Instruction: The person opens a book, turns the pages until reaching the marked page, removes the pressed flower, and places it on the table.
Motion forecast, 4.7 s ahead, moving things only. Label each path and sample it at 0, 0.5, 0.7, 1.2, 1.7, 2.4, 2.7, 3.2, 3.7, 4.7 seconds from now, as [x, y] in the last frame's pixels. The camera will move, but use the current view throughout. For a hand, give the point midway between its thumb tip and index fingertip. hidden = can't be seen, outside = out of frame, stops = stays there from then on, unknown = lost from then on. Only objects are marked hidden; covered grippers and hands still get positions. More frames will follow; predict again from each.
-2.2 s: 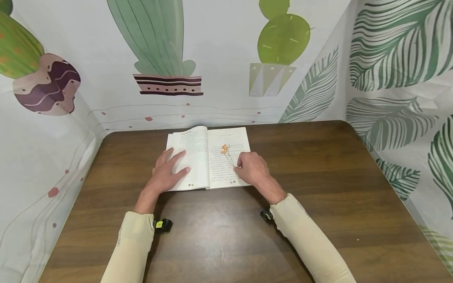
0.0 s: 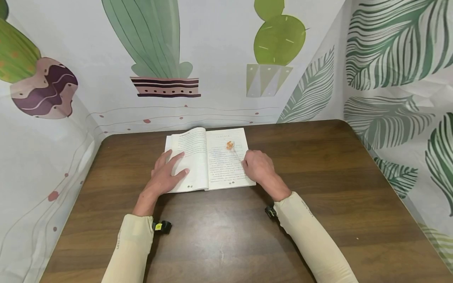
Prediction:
pressed orange flower: [231, 147] [235, 144] [238, 144] [245, 139] [252, 136] [259, 135] [265, 135] [273, 134] [275, 136] [276, 136]
right hand: [248, 163] [252, 160] [255, 159] [260, 155] [266, 153] [273, 153] [277, 153] [284, 152] stops

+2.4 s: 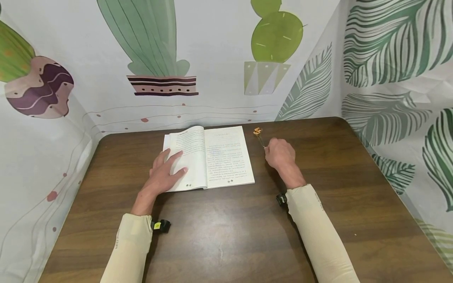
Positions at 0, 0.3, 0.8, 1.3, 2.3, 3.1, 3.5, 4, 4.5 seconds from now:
pressed orange flower: [258, 133] [263, 133] [271, 132] [273, 133] stops
right hand: [271, 151] [275, 151] [282, 150] [285, 152] [283, 150] [257, 155] stops

